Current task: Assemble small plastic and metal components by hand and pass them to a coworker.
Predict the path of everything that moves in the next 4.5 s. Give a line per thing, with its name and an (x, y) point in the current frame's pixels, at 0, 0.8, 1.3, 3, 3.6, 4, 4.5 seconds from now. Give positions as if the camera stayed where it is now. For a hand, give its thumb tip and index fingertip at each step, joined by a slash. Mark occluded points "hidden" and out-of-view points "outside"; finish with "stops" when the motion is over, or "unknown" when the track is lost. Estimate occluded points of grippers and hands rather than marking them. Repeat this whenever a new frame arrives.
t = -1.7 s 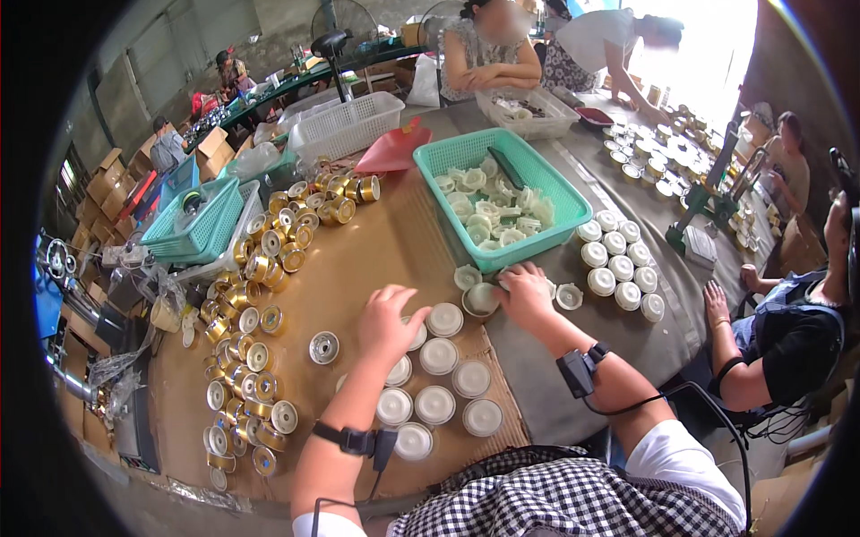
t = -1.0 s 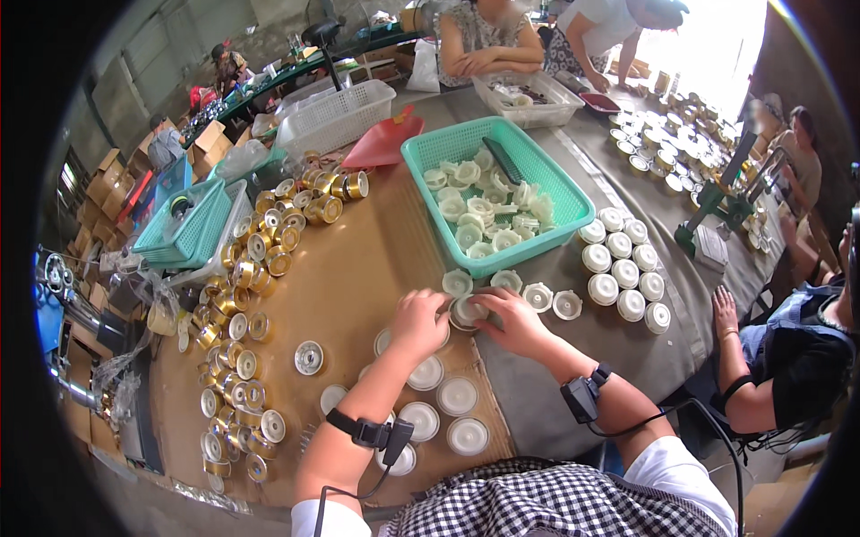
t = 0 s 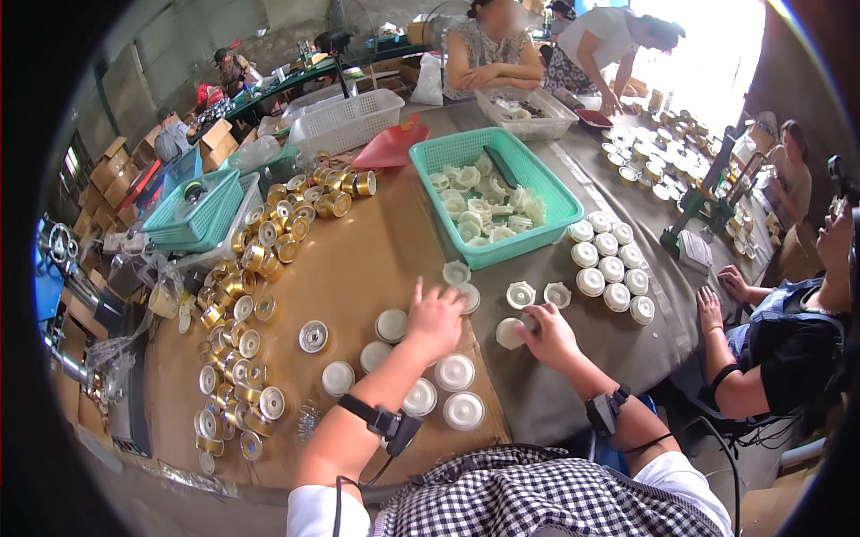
white-capped round assembly: (313, 336) (319, 337) (357, 340) (334, 386) (337, 379) (339, 378) (360, 359)
white plastic cap: (511, 333) (314, 337) (356, 341) (334, 385) (338, 378) (339, 377) (360, 358)
white plastic cap: (520, 295) (520, 295) (520, 295) (520, 295) (520, 295) (526, 299) (523, 266)
left hand: (458, 321)/(464, 295) (395, 436)/(322, 390) (365, 416)/(328, 387) unknown
right hand: (520, 329)/(526, 310) (321, 343)/(318, 315) (369, 351)/(361, 331) (465, 374)/(463, 348) (528, 321)/(533, 291) (539, 312)/(537, 306) (541, 279)/(539, 276)

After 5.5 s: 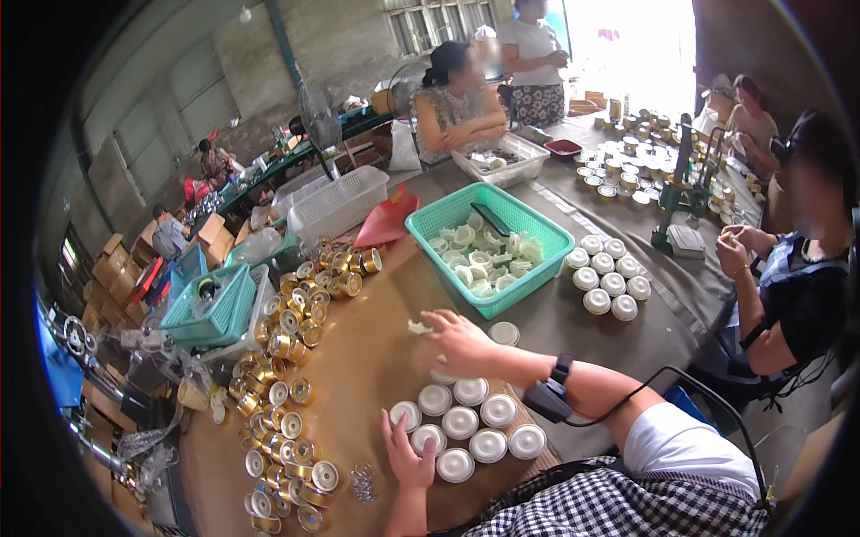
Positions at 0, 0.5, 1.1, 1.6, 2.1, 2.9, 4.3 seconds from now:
white-capped round assembly: (404, 416) (427, 401) (534, 341) (571, 308) (582, 333) hidden hidden
white-capped round assembly: (429, 440) (447, 427) (542, 372) (582, 337) hidden hidden hidden
white-capped round assembly: (456, 465) (473, 455) (556, 407) (590, 367) (595, 362) (589, 365) hidden
white-capped round assembly: (488, 446) (507, 435) (576, 375) (610, 340) (612, 336) (609, 339) hidden
white-capped round assembly: (527, 442) (544, 430) (608, 384) (634, 354) stops
white-capped round assembly: (460, 423) (477, 409) (563, 346) (599, 313) (601, 310) (605, 310) hidden
white-capped round assembly: (497, 411) (515, 400) (596, 349) (628, 319) (630, 316) (633, 320) hidden
white-capped round assembly: (434, 399) (456, 382) (545, 314) (566, 283) (572, 306) hidden hidden
white-capped round assembly: (470, 391) (491, 376) (576, 318) (592, 287) (594, 284) hidden hidden
white-capped round assembly: (443, 363) (443, 363) (443, 363) (443, 363) (443, 363) (552, 355) hidden
white-capped round assembly: (474, 353) (474, 353) (546, 288) (569, 261) (568, 281) hidden hidden
white-capped round assembly: (504, 336) (504, 336) (504, 336) (504, 336) (504, 336) (567, 315) (582, 327)
white plastic cap: (404, 415) (428, 400) hidden hidden hidden hidden hidden
white plastic cap: (419, 326) (368, 374) stops
left hand: (439, 442)/(403, 415) (443, 416)/(424, 400) (545, 358)/(530, 341) (581, 322)/(569, 306) (408, 346)/(393, 336) (552, 339)/(536, 317) (593, 373)/(565, 328)
right hand: (422, 366)/(423, 336) (531, 472)/(533, 400) (573, 420)/(611, 354) (609, 378)/(647, 320) (611, 372)/(650, 318) (602, 375)/(644, 323) (610, 368)/(650, 320)

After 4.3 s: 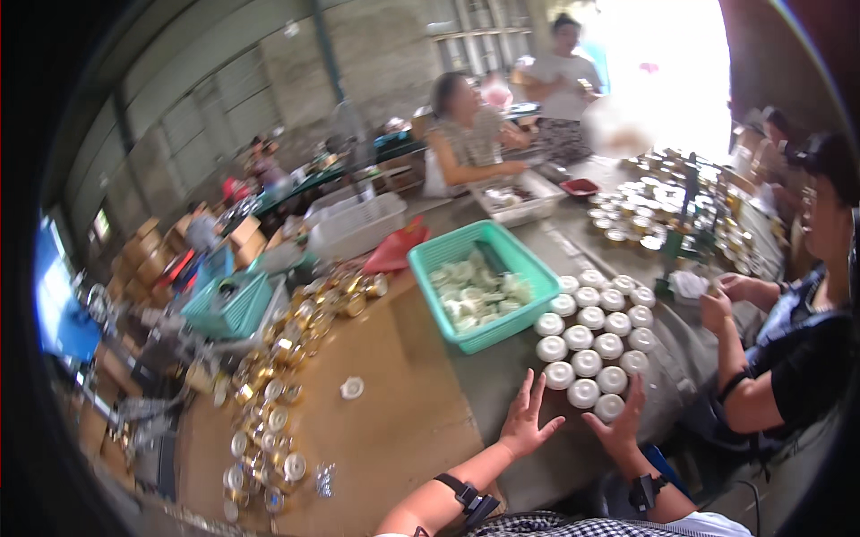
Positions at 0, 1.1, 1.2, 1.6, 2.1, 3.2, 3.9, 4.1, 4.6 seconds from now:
bunch of metal springs: (324, 479) (333, 489) (340, 490) (387, 446) (407, 418) (439, 382) (454, 381) stops
gold shell with white lining: hidden hidden hidden hidden hidden hidden (316, 448) (334, 453) (314, 429)
gold shell with white lining: hidden hidden hidden hidden hidden (435, 437) (461, 436) (452, 433) (454, 451)
gold shell with white lining: hidden hidden hidden hidden (330, 456) (388, 453) stops
left hand: (565, 422)/(540, 374) (245, 513)/(223, 515) (240, 508)/(222, 508) (226, 474)/(234, 467) (290, 440)/(286, 428) (410, 443)/(394, 414) (304, 458)/(321, 446) (339, 456)/(341, 454) (404, 436)/(393, 412)
right hand: (585, 419)/(633, 375) (344, 499)/(325, 478) (348, 497)/(335, 483) (390, 456)/(385, 438) (404, 419)/(406, 410) (441, 387)/(444, 364) (467, 455)/(463, 427) (461, 446)/(459, 418) (459, 442)/(461, 418)

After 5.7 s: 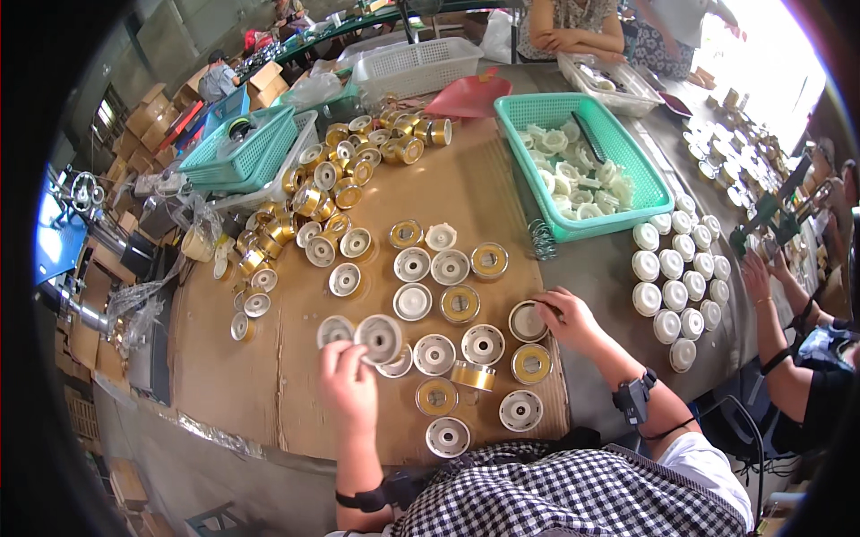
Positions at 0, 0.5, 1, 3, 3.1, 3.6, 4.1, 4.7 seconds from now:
gold shell with white lining: (528, 321) (529, 321) (529, 321) (529, 321) (529, 321) (529, 321) (519, 311) (487, 346)
gold shell with white lining: (531, 364) (531, 364) (531, 364) (525, 372) (513, 378) (557, 348) (524, 369) hidden
gold shell with white lining: (489, 260) (493, 260) hidden (533, 278) stops
gold shell with white lining: (406, 235) (406, 235) (406, 235) (406, 235) (407, 235) (396, 227) (434, 232) (434, 232)
gold shell with white lining: (378, 338) (355, 377) (377, 370) stops
gold shell with white lining: (336, 334) (322, 377) (339, 370) stops
left hand: (361, 364)/(364, 351) (343, 396)/(344, 389) (408, 392)/(389, 376) (418, 271)/(405, 244) (417, 246)/(403, 214) (406, 238)/(395, 213) (415, 250)/(405, 251) (474, 386)/(430, 333)
right hand: (537, 310)/(534, 300) (494, 284)/(489, 238) (501, 301)/(487, 268) (538, 391)/(519, 347) (522, 403)/(512, 353) (546, 375)/(560, 323) (528, 351)/(533, 309) (501, 311)/(473, 321)

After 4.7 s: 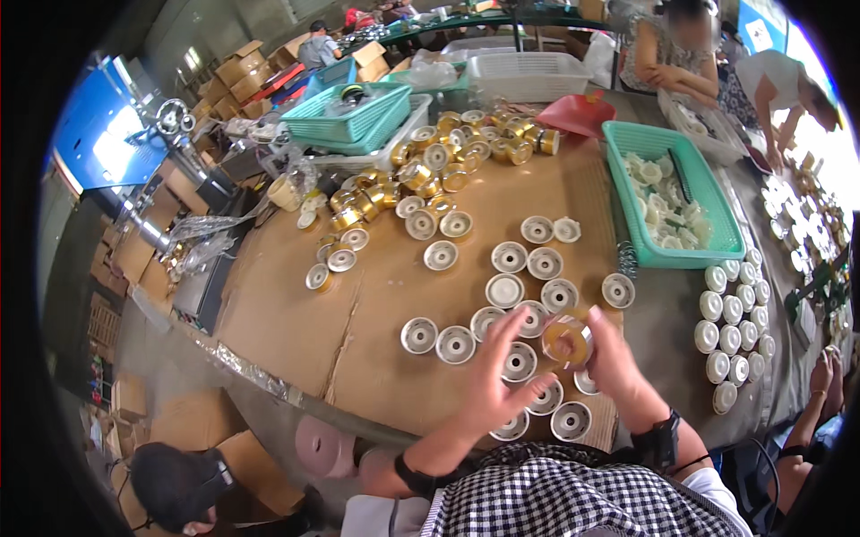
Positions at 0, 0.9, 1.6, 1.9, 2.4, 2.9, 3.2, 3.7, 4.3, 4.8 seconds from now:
gold shell with white lining: (567, 341) (459, 404) (481, 405) (484, 403) (461, 391) (458, 386) (456, 384) (327, 311) (290, 314) (267, 316)
gold shell with white lining: hidden hidden hidden hidden hidden hidden hidden hidden (358, 254) (385, 255)
left hand: (551, 372)/(526, 315) (437, 418)/(438, 380) (473, 428)/(459, 393) (471, 422)/(463, 390) (437, 404)/(449, 386) (434, 406)/(440, 386) (430, 401)/(436, 384) (318, 324)/(321, 321) (291, 299)/(276, 290) (378, 262)/(356, 232)
right hand: (585, 312)/(556, 318) (482, 398)/(468, 389) (475, 392)/(472, 396) (481, 380)/(481, 383) (494, 380)/(470, 363) (492, 387)/(473, 360) (474, 395)/(464, 360) (499, 391)/(483, 394) (547, 387)/(539, 380) (538, 297)/(531, 287)

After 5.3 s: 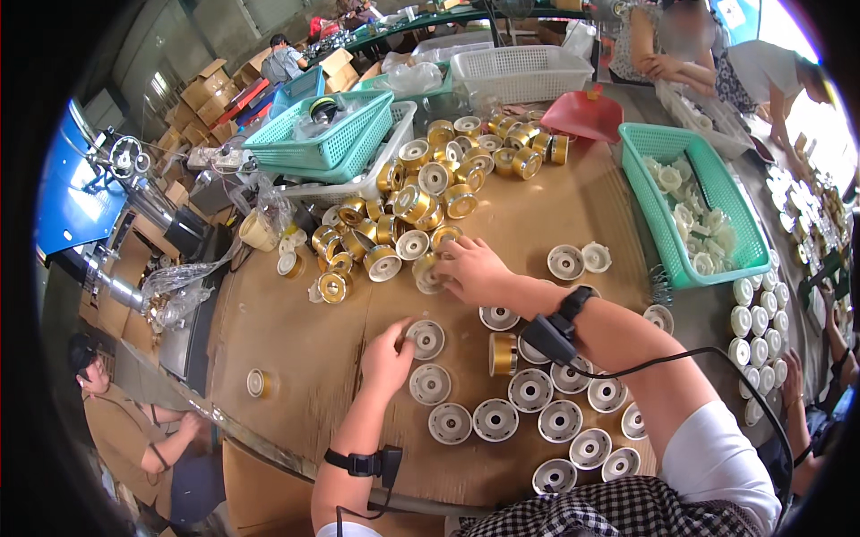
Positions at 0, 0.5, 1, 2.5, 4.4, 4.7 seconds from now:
bunch of metal springs: (660, 285) (660, 285) (660, 285) (678, 333) (729, 389) (729, 389)
gold shell with white lining: (425, 338) (453, 360) (453, 360) hidden hidden hidden
gold shell with white lining: (430, 274) (456, 309) (458, 321) hidden hidden hidden
gold shell with white lining: hidden hidden hidden (546, 345) (631, 456) (634, 464)
left hand: (414, 339)/(407, 316) (454, 358)/(435, 323) (454, 342)/(444, 332) (519, 376)/(521, 360) (602, 465)/(602, 449) (610, 480)/(607, 464)
right hand: (446, 285)/(437, 270) (454, 263)/(445, 243) (462, 242)/(484, 257) (663, 345)/(671, 315) (655, 460)/(625, 438) (657, 468)/(625, 445)

